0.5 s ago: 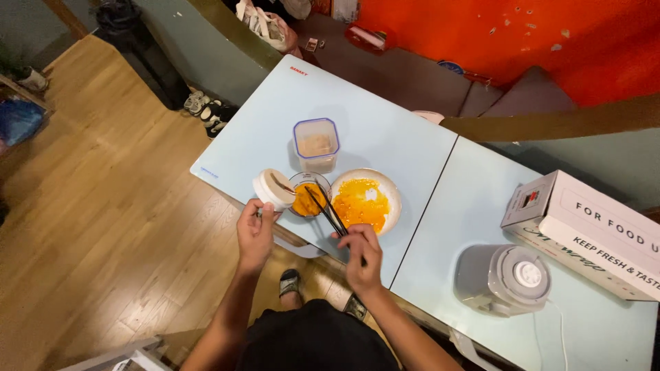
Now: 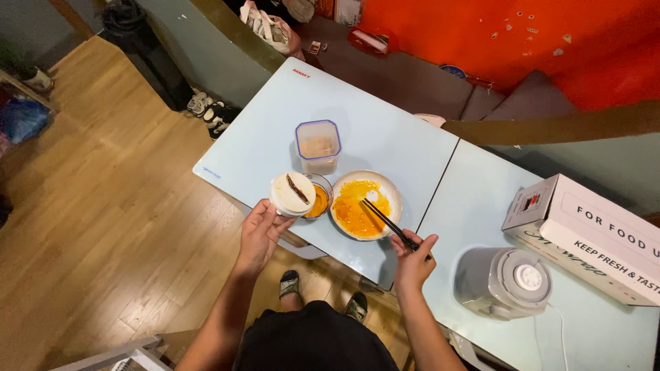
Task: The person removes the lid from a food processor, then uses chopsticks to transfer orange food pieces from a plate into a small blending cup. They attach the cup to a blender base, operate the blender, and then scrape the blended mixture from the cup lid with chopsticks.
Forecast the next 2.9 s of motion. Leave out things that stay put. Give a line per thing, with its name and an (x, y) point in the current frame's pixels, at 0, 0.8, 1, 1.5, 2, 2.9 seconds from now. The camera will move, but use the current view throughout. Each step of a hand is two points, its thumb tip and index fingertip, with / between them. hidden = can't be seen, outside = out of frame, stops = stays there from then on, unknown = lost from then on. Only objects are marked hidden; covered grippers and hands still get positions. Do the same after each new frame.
white blender cup lid with blade: (293, 193) (296, 190) (296, 188) (293, 185) (288, 185) (327, 201)
pair of black chopsticks: (392, 226) (389, 205) (378, 210) (358, 220) (357, 220) (383, 222)
left hand: (271, 206)/(280, 206) (272, 193)/(279, 199) (274, 189)/(281, 196) (276, 189)/(282, 196) (269, 189)/(275, 195) (301, 204)/(311, 202)
right hand: (434, 237)/(404, 233) (414, 226)/(414, 222) (411, 234)/(410, 229) (394, 244)/(394, 236) (387, 244)/(387, 237) (417, 242)/(417, 239)

